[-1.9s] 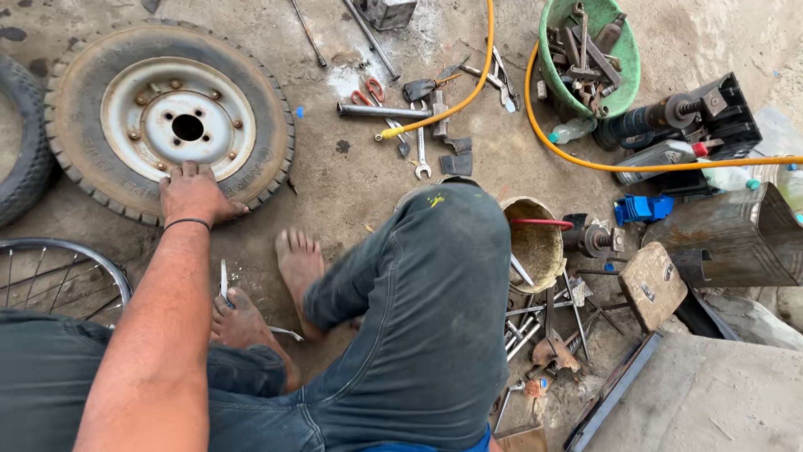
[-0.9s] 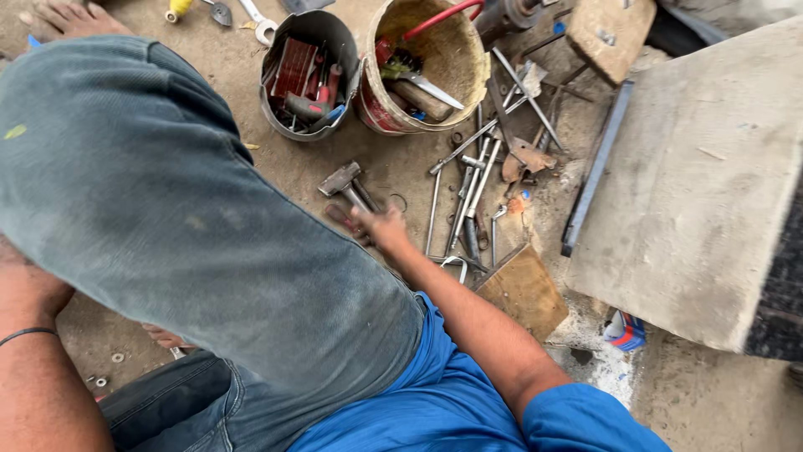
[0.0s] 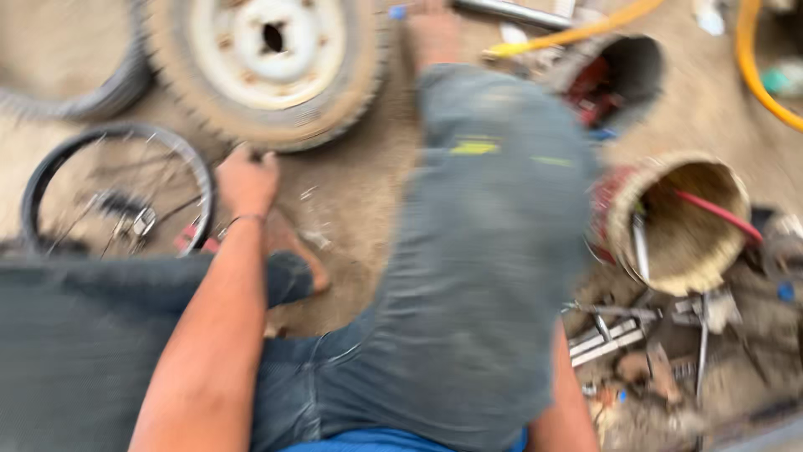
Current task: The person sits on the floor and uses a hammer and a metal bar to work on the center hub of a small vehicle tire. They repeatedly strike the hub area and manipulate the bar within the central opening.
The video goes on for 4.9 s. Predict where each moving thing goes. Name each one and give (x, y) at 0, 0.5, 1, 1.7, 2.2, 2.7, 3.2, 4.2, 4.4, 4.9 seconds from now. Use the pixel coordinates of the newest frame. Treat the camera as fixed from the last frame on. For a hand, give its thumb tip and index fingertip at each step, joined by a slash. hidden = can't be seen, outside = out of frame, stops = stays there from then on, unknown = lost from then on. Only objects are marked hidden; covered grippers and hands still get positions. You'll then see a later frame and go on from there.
small tire on white steel rim: (267, 44) (267, 44) (267, 44) (267, 44) (274, 43) (318, 128) (354, 145) (341, 125) stops
left hand: (271, 157)/(256, 159) (276, 177)/(259, 174) (304, 271)/(298, 273) (281, 153)/(275, 151) (295, 92)/(294, 68) (345, 153)/(333, 139) (363, 106)/(378, 107) (347, 151)/(342, 145) (360, 164)/(354, 156) (362, 165)/(353, 166)
right hand: (524, 195)/(530, 185) (609, 159)/(614, 151) (463, 244)/(468, 234) (402, 130)/(410, 107) (417, 172)/(422, 169) (397, 194)/(407, 187) (378, 123)/(382, 93) (362, 167)/(365, 165) (368, 171)/(378, 167) (367, 176)/(368, 168)

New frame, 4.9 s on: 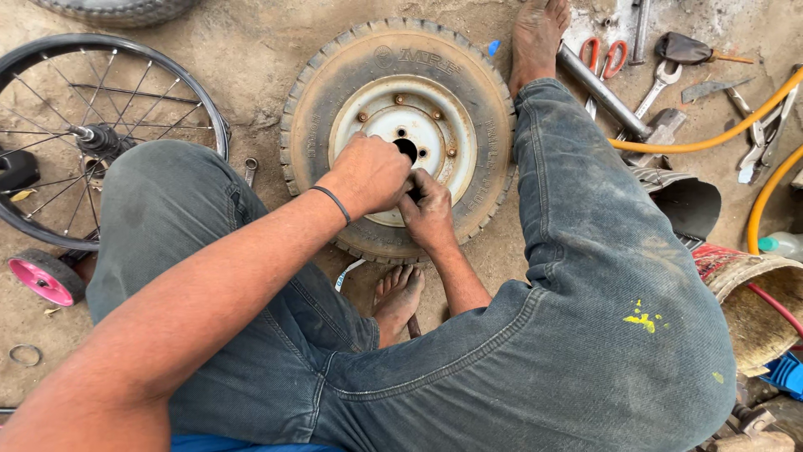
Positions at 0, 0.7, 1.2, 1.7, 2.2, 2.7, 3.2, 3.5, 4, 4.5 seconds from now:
small tire on white steel rim: (399, 138) (399, 138) (399, 138) (399, 138) (399, 138) (399, 138) (392, 138) (383, 133) (369, 75) (369, 75)
left hand: (398, 183)/(387, 179) (396, 175)/(385, 171) (402, 180)/(399, 167) (395, 183)/(390, 163) (404, 185)/(379, 181) (417, 190)/(411, 176) (403, 173)/(393, 170) (392, 162)/(396, 147) (330, 126)/(329, 123) (347, 142)/(360, 128)
right hand: (396, 193)/(400, 185) (390, 198)/(397, 190) (391, 202)/(397, 193) (393, 202)/(398, 196) (387, 202)/(392, 198) (403, 188)/(405, 188) (417, 212)/(424, 214) (418, 216)/(422, 217) (451, 210)/(454, 208) (628, 326)/(630, 326)

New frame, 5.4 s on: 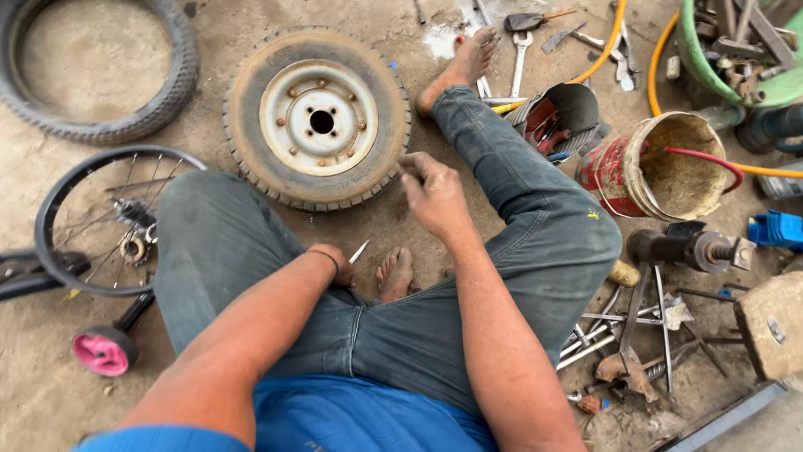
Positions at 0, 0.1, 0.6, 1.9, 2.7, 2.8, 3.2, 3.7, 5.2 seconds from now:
small tire on white steel rim: (317, 118) (317, 118) (317, 118) (329, 137) stops
small thin metal pick tool: (404, 171) (402, 172) (385, 198) (368, 203) (372, 203) (373, 203) (375, 203) hidden hidden
left hand: (354, 285)/(347, 270) (346, 285)/(341, 272) (365, 280)/(361, 277) (346, 140)/(338, 142) (348, 142)/(339, 143) (347, 144)/(338, 143) (350, 145)/(342, 143) (345, 144)/(338, 143) (349, 150)/(334, 146)
right hand: (409, 179)/(403, 164) (416, 175)/(408, 164) (391, 196)/(389, 190) (376, 207)/(377, 198) (368, 202)/(372, 198) (372, 207)/(373, 200) (382, 221)/(385, 209) (368, 212)/(373, 205) (441, 220)/(441, 216)

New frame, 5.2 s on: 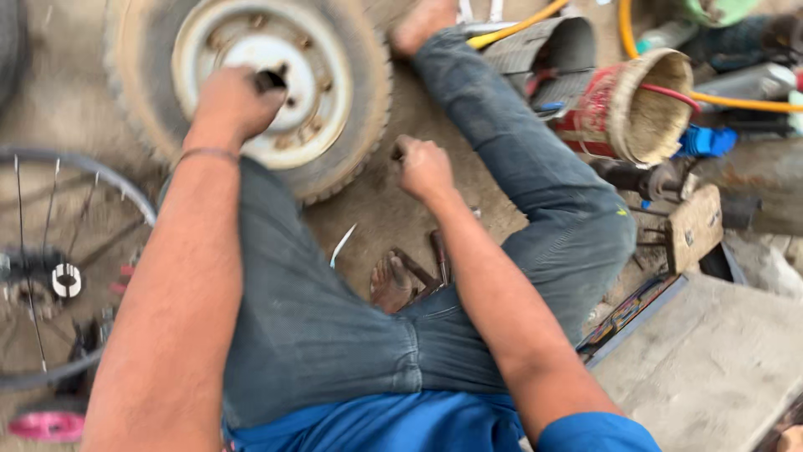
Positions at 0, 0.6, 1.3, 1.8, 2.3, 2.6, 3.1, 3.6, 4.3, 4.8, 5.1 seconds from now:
metal T-handle socket wrench: hidden (560, 283) (560, 283) (567, 261) (697, 289) (740, 195) (464, 116) (366, 60) (339, 183) (284, 259) (353, 205)
left hand: (286, 93)/(261, 87) (263, 74)/(238, 69) (189, 116)/(173, 109) (210, 106)/(192, 104) (232, 100)/(206, 86) (245, 97)/(230, 87) (252, 97)/(239, 89) (255, 91)/(240, 85) (321, 89)/(281, 66) (305, 76)/(288, 75) (388, 72)/(354, 77)
right hand: (408, 167)/(406, 161) (482, 202)/(500, 189) (498, 243)/(500, 254) (560, 240)/(543, 244) (641, 273)/(601, 258) outside (551, 37)/(501, 92) (455, 10)/(431, 66) (378, 129)/(367, 117) (397, 211)/(423, 202) (412, 205)/(444, 207)

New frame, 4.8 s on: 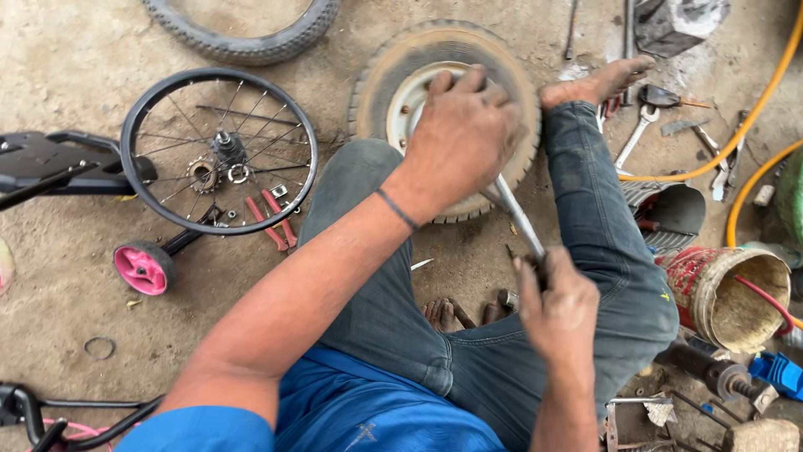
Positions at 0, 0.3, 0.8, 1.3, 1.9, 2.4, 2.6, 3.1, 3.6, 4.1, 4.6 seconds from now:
metal T-handle socket wrench: (508, 201) (539, 211) (547, 205) (534, 197) (532, 223) (498, 223) (537, 217) (514, 191) (539, 197) (527, 206) (499, 228)
left hand: (520, 132)/(507, 128) (565, 158)/(537, 151) (461, 240)/(456, 228) (590, 140)/(540, 131) (471, 272)/(469, 259) (527, 171)/(501, 145) (532, 239)/(521, 186) (540, 200)/(514, 207) (538, 192)/(533, 192) (531, 216)/(527, 215) (540, 232)/(526, 227)
right hand: (514, 256)/(538, 259) (519, 263)/(544, 278) (610, 183)/(668, 178) (522, 206)/(527, 177) (562, 156)/(641, 136) (511, 234)/(513, 224) (574, 126)/(620, 104) (438, 323)/(467, 328) (379, 202)/(405, 196) (500, 151)/(552, 129) (585, 231)/(593, 256)

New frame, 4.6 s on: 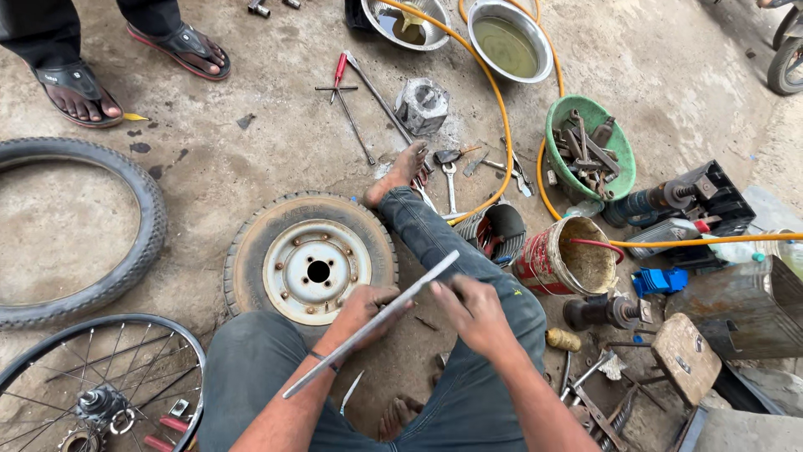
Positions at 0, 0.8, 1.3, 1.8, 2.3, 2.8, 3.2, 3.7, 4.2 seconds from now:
metal T-handle socket wrench: (373, 323) (411, 321) (375, 266) (377, 309) (400, 282) (395, 293) (400, 305) (359, 331) (384, 265)
left hand: (407, 305)/(398, 306) (408, 305)/(401, 288) (413, 309)/(407, 303) (413, 314)/(412, 302) (406, 288)/(406, 279) (403, 303)/(395, 303) (393, 314)/(396, 298) (321, 279)/(322, 274) (334, 295)/(336, 296)
right hand: (429, 289)/(448, 301) (312, 317)/(339, 291) (342, 313)/(365, 284) (325, 334)/(358, 306) (300, 335)/(324, 331) (473, 296)/(476, 311) (387, 342)/(415, 326) (375, 341)/(369, 318) (403, 290)/(409, 285)

